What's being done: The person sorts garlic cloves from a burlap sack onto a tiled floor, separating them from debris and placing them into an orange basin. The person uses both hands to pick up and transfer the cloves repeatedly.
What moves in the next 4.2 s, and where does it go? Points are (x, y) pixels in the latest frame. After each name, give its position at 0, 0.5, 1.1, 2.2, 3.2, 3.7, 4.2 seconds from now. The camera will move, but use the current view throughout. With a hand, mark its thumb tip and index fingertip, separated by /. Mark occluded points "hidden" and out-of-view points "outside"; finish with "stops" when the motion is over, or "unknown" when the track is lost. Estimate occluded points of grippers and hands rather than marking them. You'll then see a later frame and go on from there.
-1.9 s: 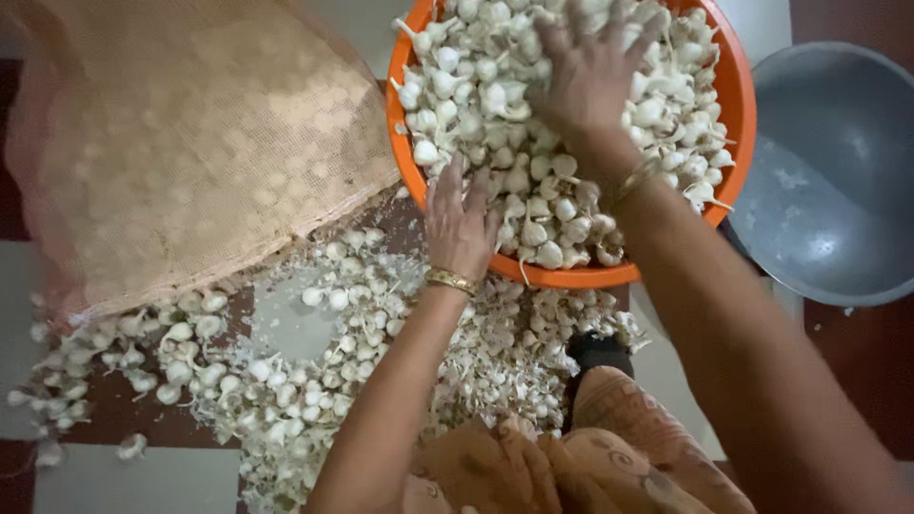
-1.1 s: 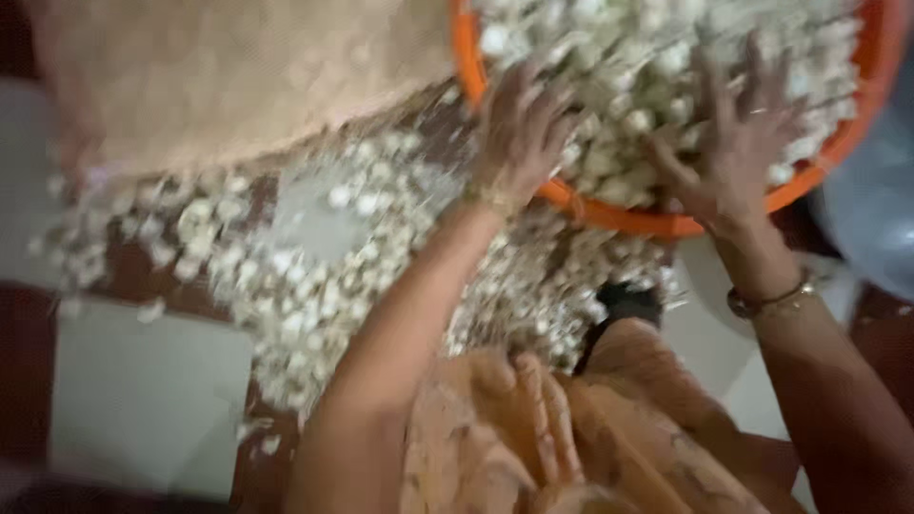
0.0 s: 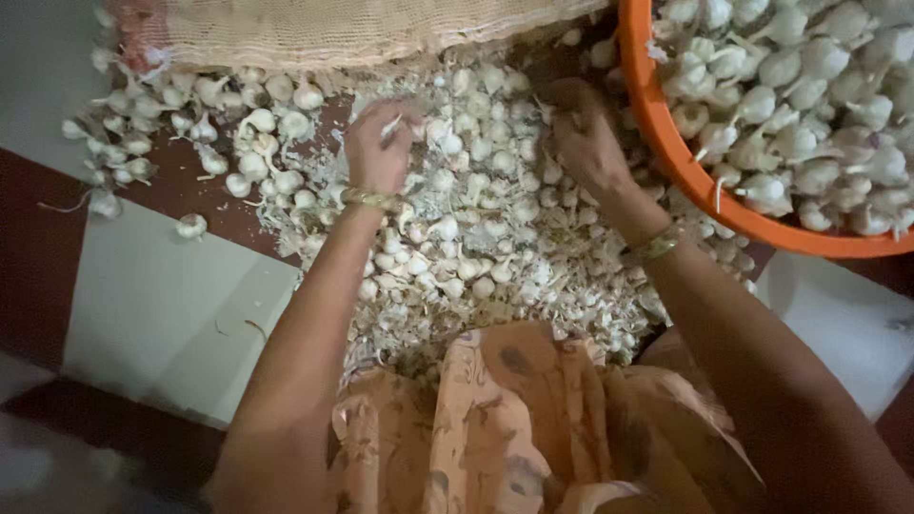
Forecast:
handful of white garlic bulbs: (400, 128) (474, 160) (441, 138) hidden hidden hidden hidden
handful of white garlic bulbs: hidden hidden hidden hidden hidden (406, 158) (458, 123)
left hand: (412, 122)/(419, 112) (487, 202)/(492, 159) (464, 150)/(450, 112) (653, 20)/outside (400, 217)/(381, 132) (422, 161)/(416, 134) (486, 187)/(474, 122)
right hand: (557, 119)/(561, 90) (530, 132)/(526, 120) (502, 147)/(503, 111) outside (479, 217)/(478, 133) (496, 164)/(501, 128) (498, 121)/(469, 79)

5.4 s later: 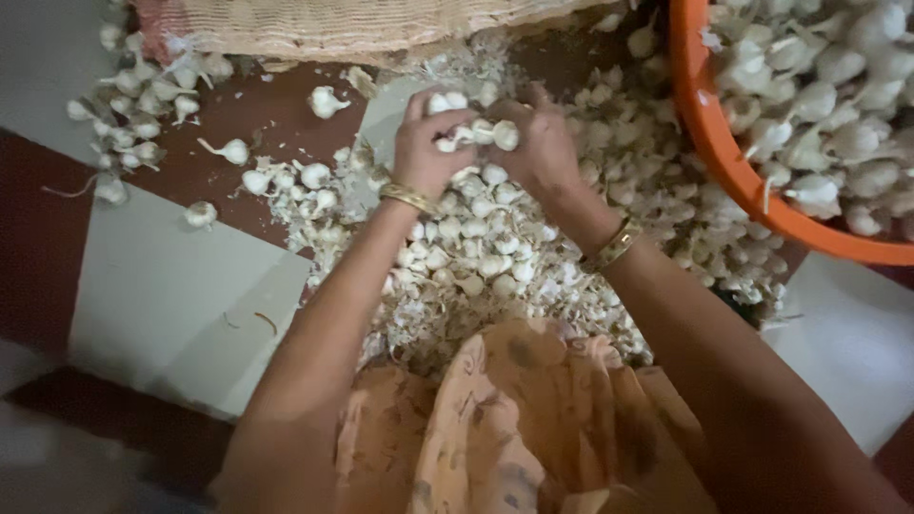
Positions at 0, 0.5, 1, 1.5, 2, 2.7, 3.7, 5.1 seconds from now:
handful of white garlic bulbs: hidden hidden hidden (501, 141) (410, 132) (445, 193) hidden hidden
handful of white garlic bulbs: hidden hidden hidden hidden (575, 128) (513, 220) (715, 50) hidden
left hand: (478, 152)/(470, 118) (699, 41)/outside (551, 94)/(550, 81) (493, 174)/(489, 121) (440, 119)/(430, 124) (449, 192)/(467, 177) (609, 15)/(597, 20) (360, 75)/(341, 62)

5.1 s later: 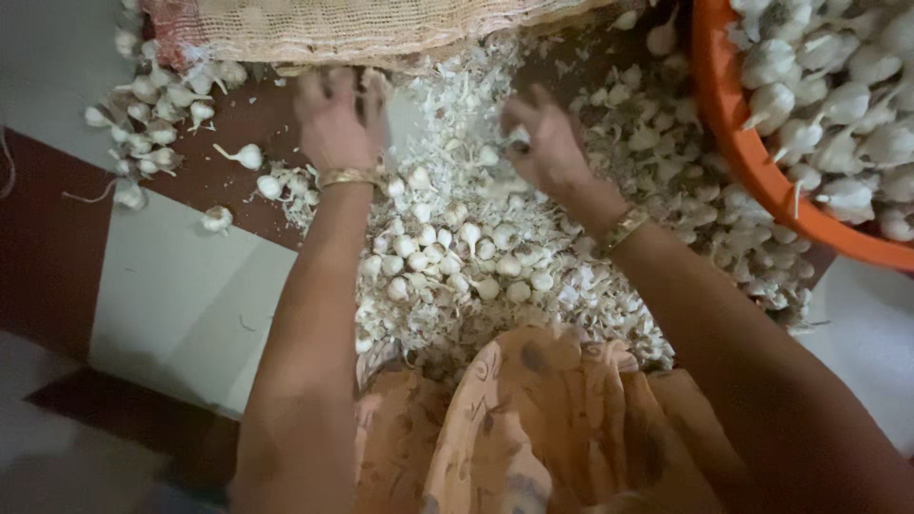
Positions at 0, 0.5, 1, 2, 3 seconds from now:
handful of white garlic bulbs: hidden (422, 168) (400, 134) (461, 199) (451, 190)
handful of white garlic bulbs: (517, 140) (514, 181) (482, 179) (509, 143) (508, 189)
left hand: (360, 94)/(341, 83) (429, 167)/(428, 149) (420, 137)/(412, 111) (471, 201)/(472, 178) (473, 202)/(473, 171)
right hand: (504, 139)/(501, 134) (506, 186)/(508, 178) (493, 191)/(477, 174) (495, 153)/(492, 136) (491, 205)/(485, 173)

